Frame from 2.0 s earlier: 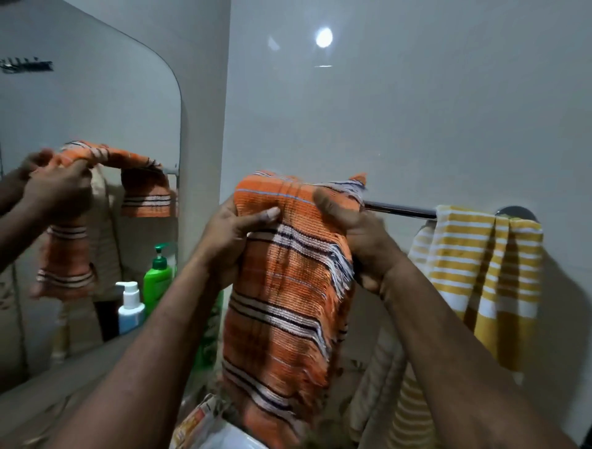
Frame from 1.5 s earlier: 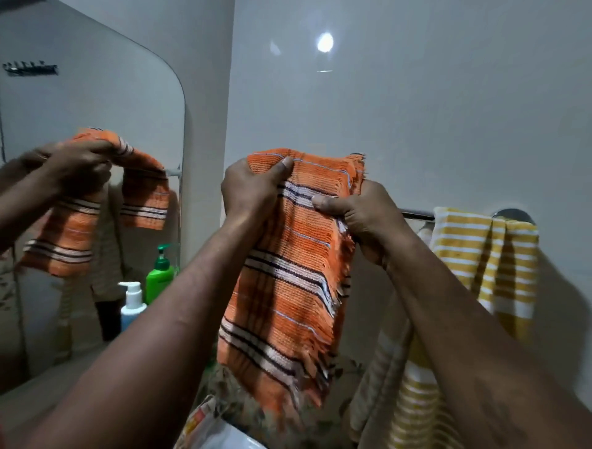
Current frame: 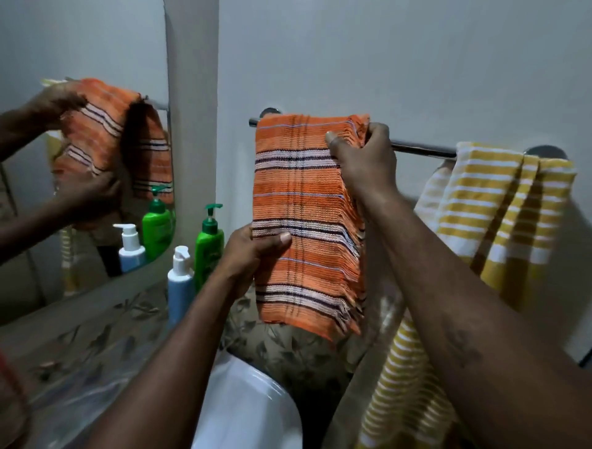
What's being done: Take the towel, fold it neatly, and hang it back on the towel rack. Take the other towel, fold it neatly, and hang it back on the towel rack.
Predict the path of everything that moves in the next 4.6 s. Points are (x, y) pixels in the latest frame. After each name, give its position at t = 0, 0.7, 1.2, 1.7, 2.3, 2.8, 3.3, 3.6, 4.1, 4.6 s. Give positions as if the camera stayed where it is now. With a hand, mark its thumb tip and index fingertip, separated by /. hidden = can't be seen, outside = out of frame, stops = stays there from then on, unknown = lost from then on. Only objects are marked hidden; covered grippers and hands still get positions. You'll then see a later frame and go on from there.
orange striped towel: (308, 222) (297, 217) (293, 219) (300, 213) (298, 214) (297, 218) (281, 219) (297, 223) stops
yellow and white striped towel: (481, 259) (481, 259) (481, 259) (481, 259) (481, 259) (481, 259) (481, 259) (481, 259) (481, 259) (468, 307)
left hand: (289, 243)/(284, 235) (272, 259)/(267, 254) (256, 241)/(259, 254) (274, 238)/(266, 239) (271, 144)/(270, 150) (267, 125)/(267, 128) (273, 118)/(255, 93) (271, 136)/(242, 122) (290, 155)/(267, 132) (472, 192)/(448, 187)
right hand: (330, 130)/(357, 127) (304, 263)/(309, 264) (284, 289)/(300, 277) (306, 260)/(320, 249) (315, 199)/(328, 196) (334, 139)/(328, 160) (323, 144)/(320, 157) (321, 160)/(327, 162) (344, 194)/(361, 188) (492, 204)/(517, 200)

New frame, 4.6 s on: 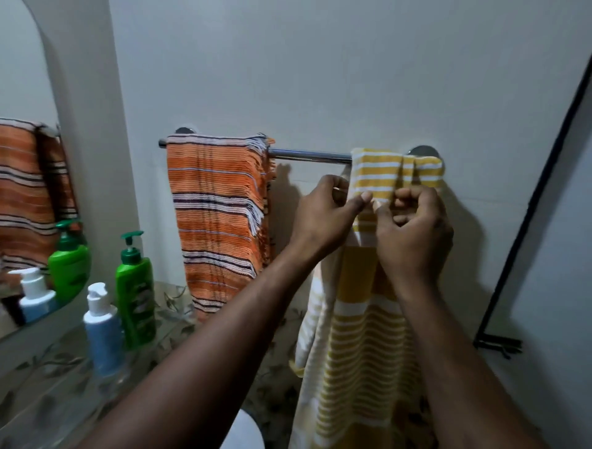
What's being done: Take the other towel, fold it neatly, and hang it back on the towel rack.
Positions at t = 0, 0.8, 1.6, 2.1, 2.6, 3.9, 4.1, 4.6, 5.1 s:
yellow and white striped towel: (361, 296) (431, 323) outside outside outside outside outside outside outside
left hand: (367, 191)/(350, 189) (397, 247)/(389, 236) outside outside outside outside outside outside outside
right hand: (383, 200)/(402, 194) (411, 261)/(417, 267) outside outside outside outside outside outside outside

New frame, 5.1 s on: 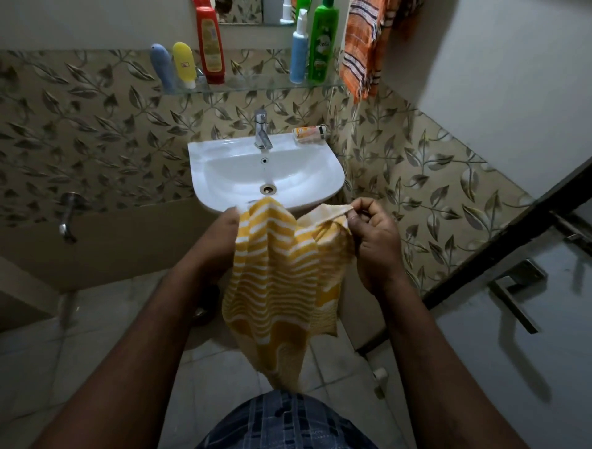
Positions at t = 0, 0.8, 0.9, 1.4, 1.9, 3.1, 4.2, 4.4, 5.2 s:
yellow and white striped towel: (282, 282) (297, 281) (293, 269) (290, 264) (274, 257) (285, 282) (319, 287) (318, 292) (302, 295)
left hand: (274, 226)/(275, 230) (284, 173)/(295, 182) (274, 157)/(284, 164) (292, 161)/(292, 169) (244, 141)/(259, 148) (326, 225)/(309, 165) (329, 227)/(325, 236) (331, 227)/(324, 233) (326, 227)/(327, 227)
right hand: (346, 212)/(348, 212) (301, 199)/(320, 191) (310, 203)/(326, 202) (336, 188)/(348, 182) (353, 196)/(339, 194) (344, 215)/(333, 202) (412, 159)/(392, 158) (371, 182)/(371, 185) (327, 240)/(333, 192)

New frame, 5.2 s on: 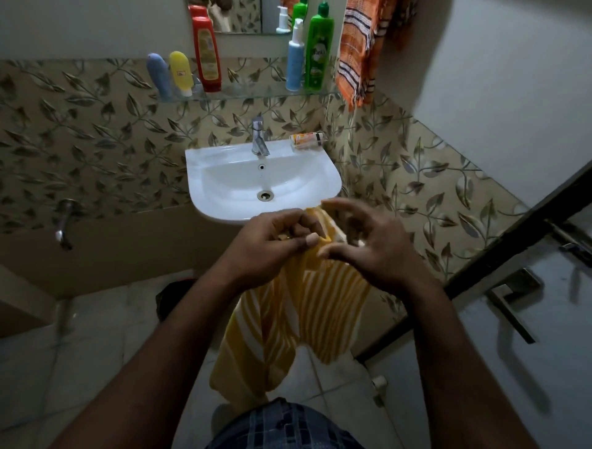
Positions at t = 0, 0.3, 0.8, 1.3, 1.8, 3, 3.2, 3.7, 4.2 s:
yellow and white striped towel: (291, 305) (290, 302) (303, 297) (305, 293) (310, 298) (361, 280) (340, 270) (283, 212) (289, 176)
left hand: (316, 237)/(318, 237) (314, 241)/(308, 244) (310, 246)/(300, 235) (299, 232)/(299, 234) (326, 249)/(317, 239) (339, 227)/(344, 232) (337, 207)/(338, 213) (288, 172)/(293, 174) (290, 146)/(288, 152)
right hand: (318, 250)/(325, 201) (327, 230)/(339, 240) (341, 227)/(349, 210) (353, 219)/(374, 224) (347, 225)/(368, 243) (363, 228)/(361, 197) (330, 221)/(342, 215) (319, 159)/(328, 154) (331, 105)/(330, 121)

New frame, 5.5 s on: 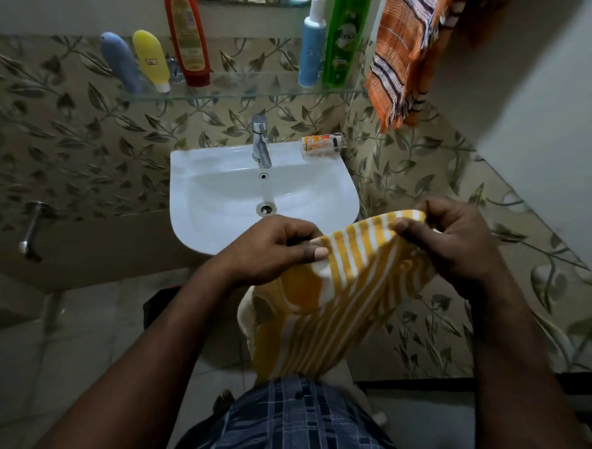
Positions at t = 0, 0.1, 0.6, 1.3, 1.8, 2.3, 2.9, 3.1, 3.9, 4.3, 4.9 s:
yellow and white striped towel: (328, 296) (320, 302) (330, 298) (268, 277) (290, 316) (332, 287) (334, 322) (333, 325) (341, 297) (337, 289) (320, 301)
left hand: (323, 250)/(323, 255) (333, 242)/(334, 245) (295, 238)/(300, 237) (291, 212)/(300, 210) (305, 223)/(315, 203) (347, 231)/(346, 221) (358, 221)/(363, 224) (364, 230)/(370, 232) (352, 212)/(357, 216) (342, 210)/(353, 214) (339, 211)/(348, 212)
right hand: (394, 223)/(405, 225) (364, 247)/(372, 207) (368, 253)/(398, 257) (214, 408)/(248, 377) (356, 203)/(360, 207) (349, 207)/(355, 221) (379, 188)/(381, 186) (392, 176)/(396, 185) (371, 198)/(395, 180) (363, 207)/(365, 203) (354, 211)/(357, 209)

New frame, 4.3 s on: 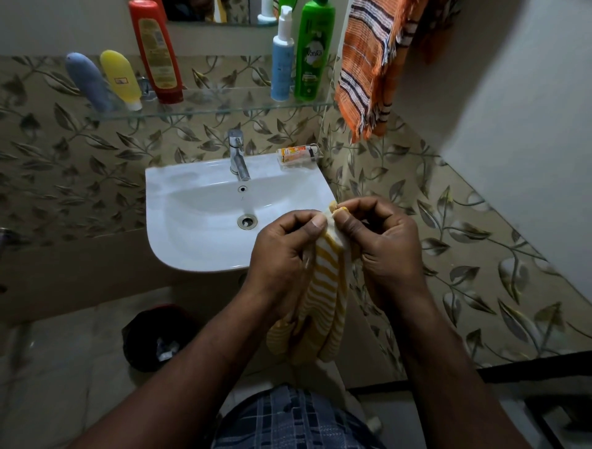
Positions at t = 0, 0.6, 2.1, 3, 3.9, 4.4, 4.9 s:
yellow and white striped towel: (319, 296) (303, 310) (307, 304) (322, 307) (299, 289) (303, 283) (306, 291)
left hand: (318, 219)/(330, 222) (317, 220)/(325, 221) (324, 220)/(326, 212) (340, 250)/(316, 271) (285, 225)/(262, 244) (288, 225)/(271, 247) (299, 236)/(292, 234)
right hand: (338, 215)/(340, 211) (330, 219)/(333, 217) (336, 213)/(342, 221) (355, 204)/(365, 206) (370, 197)/(360, 190) (373, 202)/(366, 195) (377, 213)/(369, 205)

